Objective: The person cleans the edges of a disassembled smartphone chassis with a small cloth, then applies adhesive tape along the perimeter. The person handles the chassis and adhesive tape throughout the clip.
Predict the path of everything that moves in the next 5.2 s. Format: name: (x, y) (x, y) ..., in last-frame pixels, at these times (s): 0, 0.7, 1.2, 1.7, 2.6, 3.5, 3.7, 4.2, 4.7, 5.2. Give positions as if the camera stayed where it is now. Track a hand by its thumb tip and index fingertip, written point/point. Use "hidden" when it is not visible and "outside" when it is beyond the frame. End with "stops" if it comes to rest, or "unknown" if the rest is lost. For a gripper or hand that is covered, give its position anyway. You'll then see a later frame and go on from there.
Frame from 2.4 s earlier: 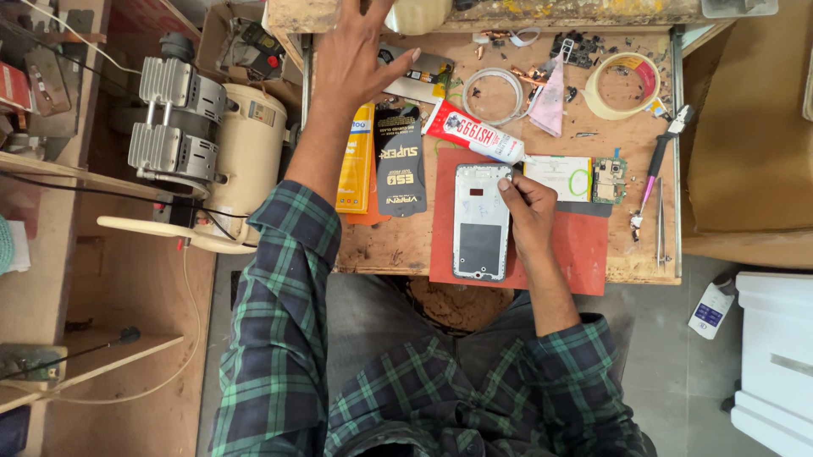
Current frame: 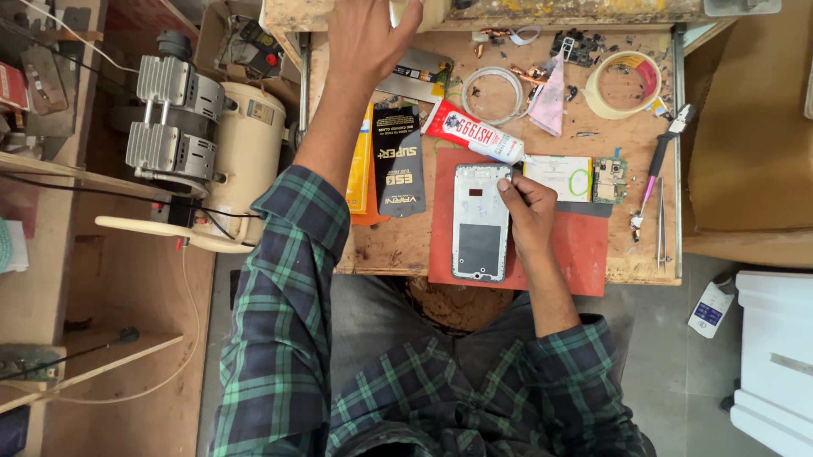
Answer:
silver smartphone chassis: (481, 221) (480, 221) (481, 221) (481, 221) (482, 221) (474, 195) (466, 217) (458, 259) stops
small thin metal blade: hidden hidden hidden hidden hidden hidden hidden (530, 188) (503, 199) (507, 197)
right hand: (501, 182)/(500, 199) (500, 182)/(500, 199) (501, 182)/(499, 199) (500, 183)/(499, 199) (501, 182)/(503, 202) (508, 188)/(506, 179) (500, 203)/(499, 193) (536, 192)/(551, 179) (491, 200)/(496, 197) (490, 200)/(495, 200)

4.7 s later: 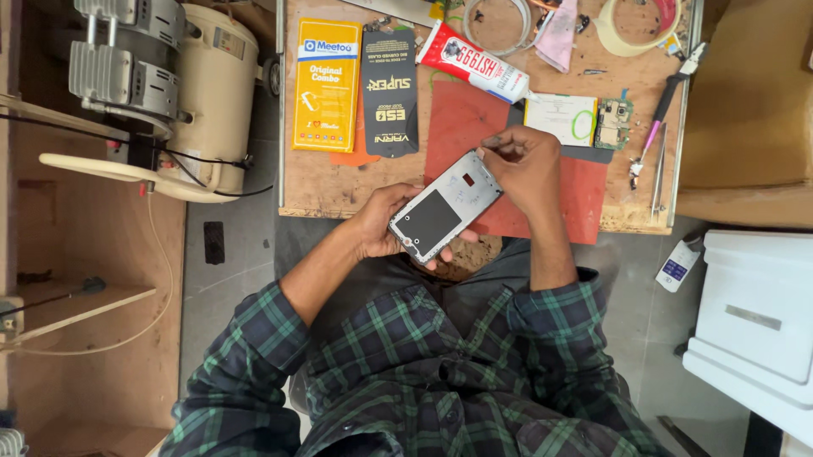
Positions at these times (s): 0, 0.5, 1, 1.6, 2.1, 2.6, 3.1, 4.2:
silver smartphone chassis: (447, 206) (448, 205) (449, 205) (450, 204) (451, 205) (450, 204) (451, 202) (460, 190)
small thin metal blade: (495, 147) (500, 145) (493, 151) (498, 145) (491, 151) (496, 148) (496, 146) (505, 131)
left hand: (422, 187)/(467, 204) (424, 188)/(468, 202) (424, 187)/(468, 201) (425, 186)/(470, 200) (425, 186)/(469, 200) (426, 186)/(471, 200) (428, 185)/(471, 198) (438, 174)/(483, 189)
right hand: (484, 149)/(488, 145) (482, 148)/(487, 148) (481, 149)/(486, 150) (481, 146)/(488, 148) (479, 149)/(487, 152) (481, 147)/(488, 150) (482, 145)/(490, 146) (490, 130)/(497, 130)

